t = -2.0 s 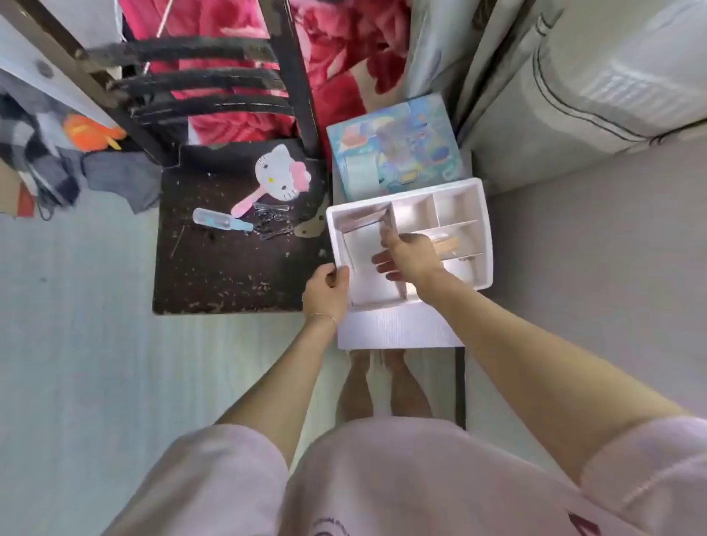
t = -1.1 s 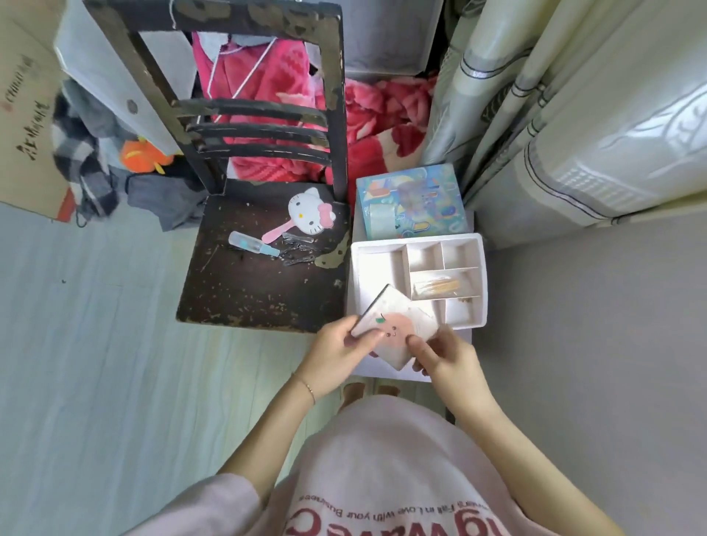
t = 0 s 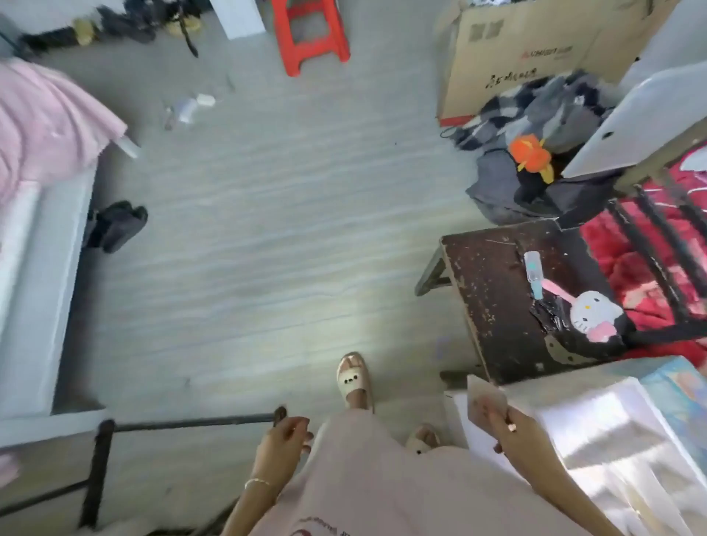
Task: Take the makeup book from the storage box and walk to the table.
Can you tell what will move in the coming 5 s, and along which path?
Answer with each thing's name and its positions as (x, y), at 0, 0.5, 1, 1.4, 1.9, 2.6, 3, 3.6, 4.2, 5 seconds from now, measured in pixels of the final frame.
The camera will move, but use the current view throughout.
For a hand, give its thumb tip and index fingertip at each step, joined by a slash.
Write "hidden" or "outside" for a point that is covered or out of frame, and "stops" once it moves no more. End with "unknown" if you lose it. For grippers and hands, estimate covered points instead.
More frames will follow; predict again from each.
small square makeup book with peach cover: (487, 404) (381, 272) (344, 174) (294, 113) (235, 57) outside outside outside outside outside
left hand: (303, 423)/(311, 436) (212, 316)/(220, 318) (207, 217)/(215, 219) (182, 147)/(190, 145) (136, 86)/(144, 88) outside/(142, 0) outside outside outside outside
right hand: (481, 405)/(479, 416) (380, 273)/(375, 278) (342, 170)/(339, 177) (293, 106)/(289, 109) (229, 48)/(226, 52) outside outside outside outside outside

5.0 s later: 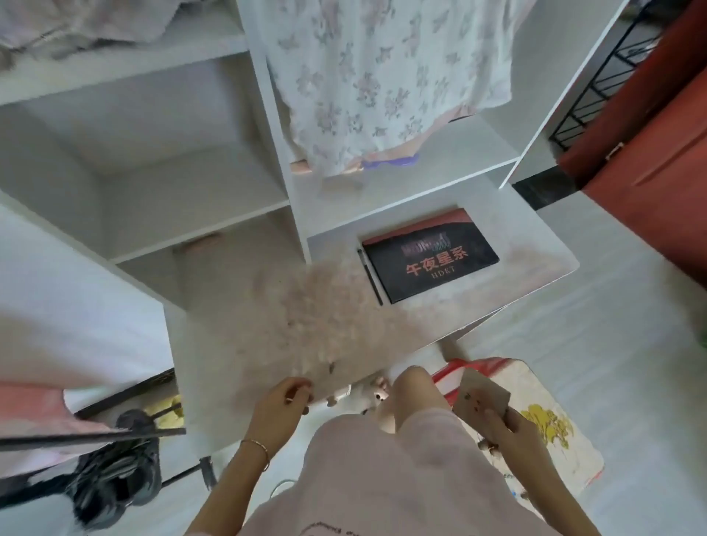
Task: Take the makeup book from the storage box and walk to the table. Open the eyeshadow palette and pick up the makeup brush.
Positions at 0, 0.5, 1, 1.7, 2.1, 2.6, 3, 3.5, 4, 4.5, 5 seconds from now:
small square makeup book with peach cover: (481, 402) (429, 269) (392, 250) (431, 310) (371, 311) (324, 302) (339, 302) stops
black eyeshadow palette: (431, 255) (431, 255) (431, 255) (431, 255) (431, 255) (430, 252) (443, 262) (455, 268) (478, 270) (481, 257) (473, 281)
left hand: (303, 387)/(315, 385) (352, 284)/(357, 279) (385, 251)/(380, 239) (443, 316)/(440, 318) (364, 309)/(372, 311) (314, 293)/(287, 295) (406, 279)/(395, 268) (429, 291)/(420, 282) (440, 279)/(430, 265) (407, 250)/(421, 244) (391, 247)/(399, 250)
right hand: (484, 414)/(477, 424) (430, 258)/(430, 253) (401, 250)/(393, 236) (454, 301)/(453, 294) (432, 301)/(429, 298) (409, 241)/(398, 230) (417, 250)/(403, 233) (461, 308)/(431, 264) (460, 275)/(436, 264) (446, 213)/(437, 217) (439, 247)/(423, 232)

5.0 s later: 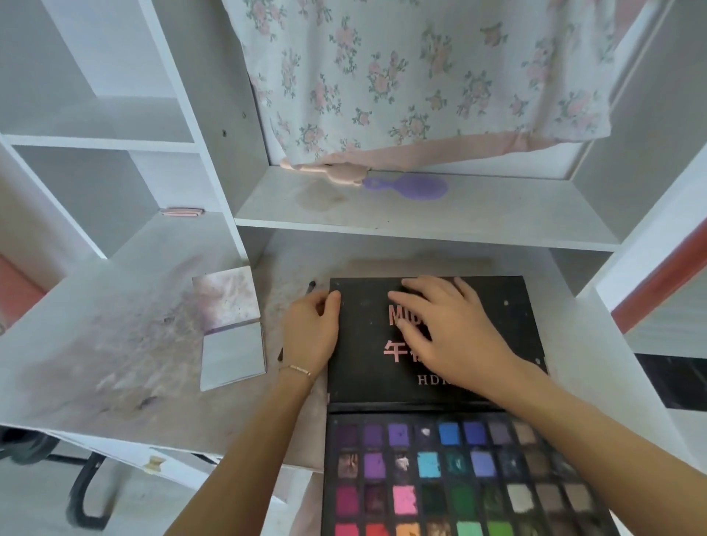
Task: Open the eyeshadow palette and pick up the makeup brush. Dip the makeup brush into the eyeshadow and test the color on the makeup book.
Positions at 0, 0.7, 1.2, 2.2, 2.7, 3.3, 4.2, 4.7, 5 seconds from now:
small square makeup book with peach cover: (231, 327) (231, 327) (231, 327) (231, 327) (231, 327) (231, 327) (244, 337) (313, 341) (336, 346)
black eyeshadow palette: (442, 409) (443, 393) (435, 339) (434, 331) (426, 308) (419, 299) stops
thin black makeup brush: (308, 291) (308, 291) (308, 291) (308, 291) (308, 291) (308, 291) (331, 286) (429, 301) (438, 300)
left hand: (333, 287)/(347, 299) (392, 363)/(390, 316) (389, 306)/(383, 271) (394, 458)/(348, 331) (397, 408)/(351, 309) (275, 336)/(278, 316) (213, 323)/(211, 308) (287, 321)/(288, 320) (309, 326)/(311, 325)
right hand: (397, 315)/(386, 284) (429, 357)/(424, 311) (422, 310)/(409, 286) (487, 349)/(511, 313) (483, 318)/(500, 294) (338, 300)/(328, 289) (310, 288)/(303, 281) (414, 296)/(402, 291) (412, 297)/(411, 294)

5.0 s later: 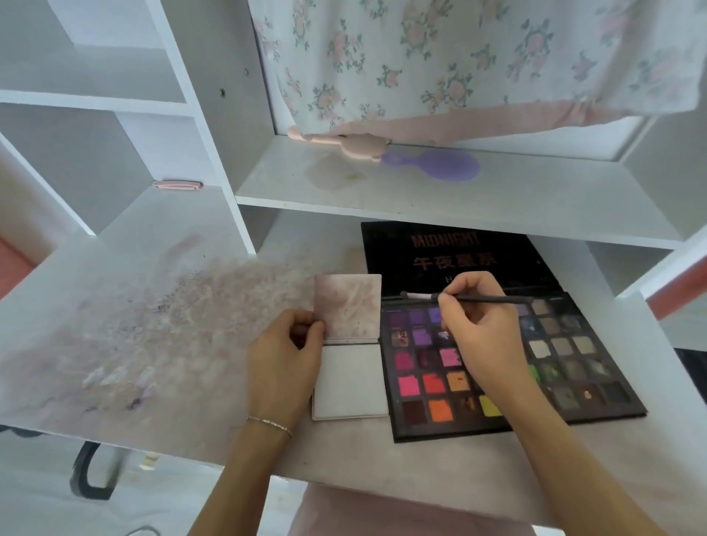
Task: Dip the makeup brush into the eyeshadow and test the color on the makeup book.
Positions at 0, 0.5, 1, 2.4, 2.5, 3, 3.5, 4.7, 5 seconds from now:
thin black makeup brush: (466, 297) (463, 296) (449, 298) (420, 311) (393, 322) (371, 333) stops
left hand: (319, 321)/(322, 321) (317, 319)/(322, 318) (319, 316)/(324, 316) (316, 310)/(325, 307) (315, 307)/(322, 303) stops
right hand: (438, 295)/(440, 293) (429, 298)/(423, 301) (417, 300)/(409, 305) (382, 315)/(372, 316) (360, 326)/(350, 327) (343, 339)/(334, 342) stops

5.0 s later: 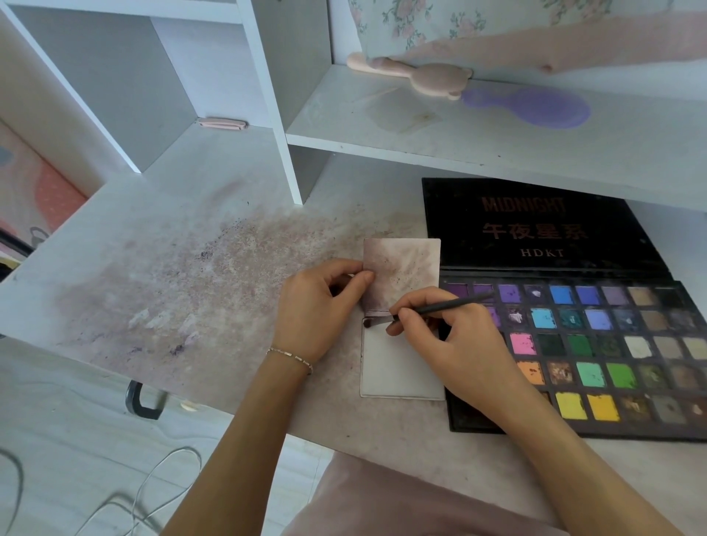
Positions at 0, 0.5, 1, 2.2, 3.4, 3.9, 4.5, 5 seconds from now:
thin black makeup brush: (430, 309) (530, 275) (571, 281) (570, 284) (437, 308) stops
right hand: (395, 311)/(386, 314) (486, 262)/(474, 261) (530, 275)/(519, 281) (529, 282)/(517, 288) (401, 311)/(400, 313) stops

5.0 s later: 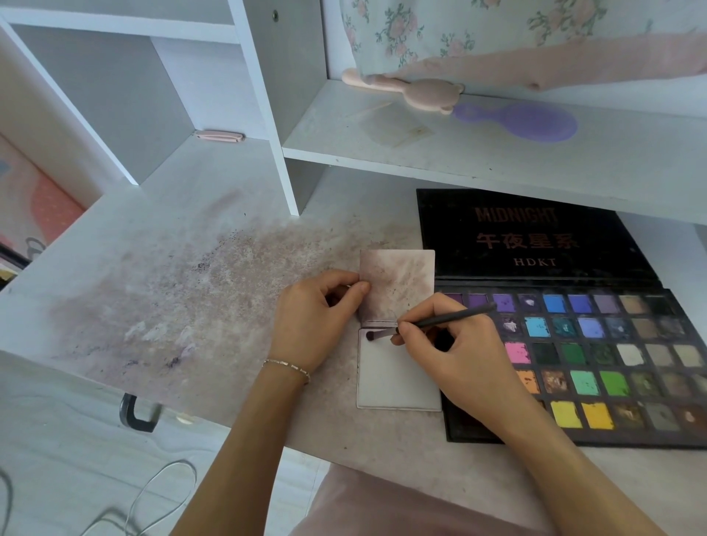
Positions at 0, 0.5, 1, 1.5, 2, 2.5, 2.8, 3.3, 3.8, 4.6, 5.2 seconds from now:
thin black makeup brush: (432, 320) (432, 320) (483, 299) (621, 301) (582, 297) (582, 299) (579, 300) (571, 306) (442, 321) stops
right hand: (397, 323)/(395, 326) (397, 323)/(395, 328) (442, 294)/(431, 288) (568, 290)/(565, 291) (535, 291)/(533, 299) (531, 294)/(533, 303) (532, 295)/(534, 304) (520, 298)/(510, 306) (404, 321)/(396, 321) stops

